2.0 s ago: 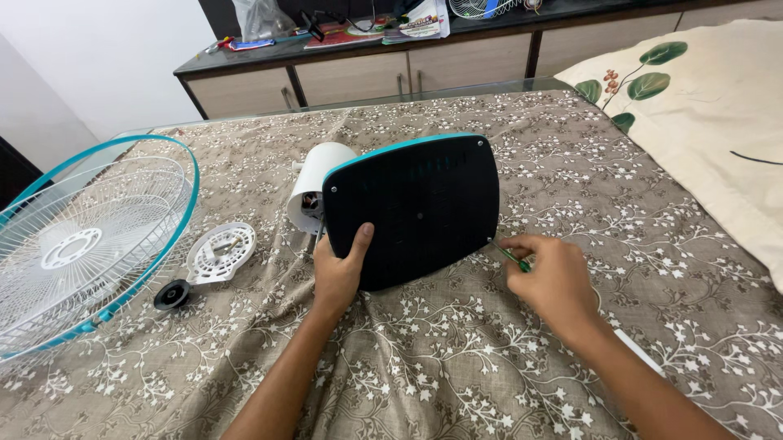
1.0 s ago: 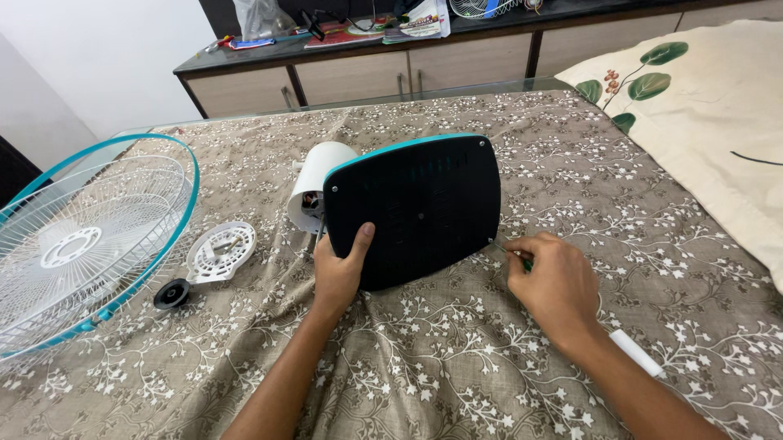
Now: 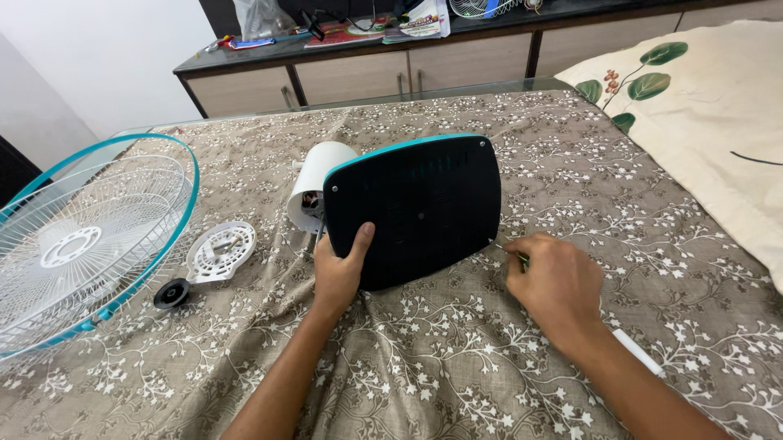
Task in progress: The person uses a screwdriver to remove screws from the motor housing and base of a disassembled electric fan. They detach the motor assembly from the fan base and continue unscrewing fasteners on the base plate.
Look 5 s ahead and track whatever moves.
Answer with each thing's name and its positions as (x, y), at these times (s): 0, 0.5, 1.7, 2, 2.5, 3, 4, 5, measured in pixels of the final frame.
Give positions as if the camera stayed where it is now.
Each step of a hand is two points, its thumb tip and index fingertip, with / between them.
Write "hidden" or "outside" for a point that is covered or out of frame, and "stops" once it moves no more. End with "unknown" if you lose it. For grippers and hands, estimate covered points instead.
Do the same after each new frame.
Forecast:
green-handled screwdriver: (520, 257) (515, 257) (508, 250) (509, 250) (513, 252) (510, 251) (660, 220) (447, 200)
left hand: (370, 227)/(370, 237) (370, 226)/(370, 238) (370, 226)/(369, 233) (369, 226)/(369, 240) (371, 226)/(369, 235) (369, 227)/(369, 238) (376, 225)/(375, 238) (363, 214)/(342, 200)
right hand: (521, 258)/(509, 248) (509, 260)/(506, 250) (511, 256)/(505, 250) (515, 250)/(504, 246) (486, 246)/(502, 241) (496, 247)/(498, 240) (633, 229)/(642, 229) (452, 221)/(447, 198)

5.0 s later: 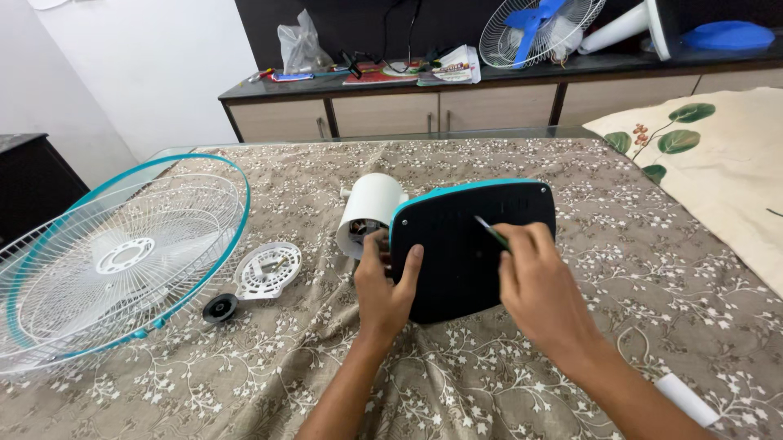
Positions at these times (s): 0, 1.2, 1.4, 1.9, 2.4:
green-handled screwdriver: (500, 238) (430, 253) stops
left hand: (418, 246)/(395, 231) (403, 239)/(385, 213) stops
right hand: (505, 259)/(500, 236) (418, 249)/(418, 242) stops

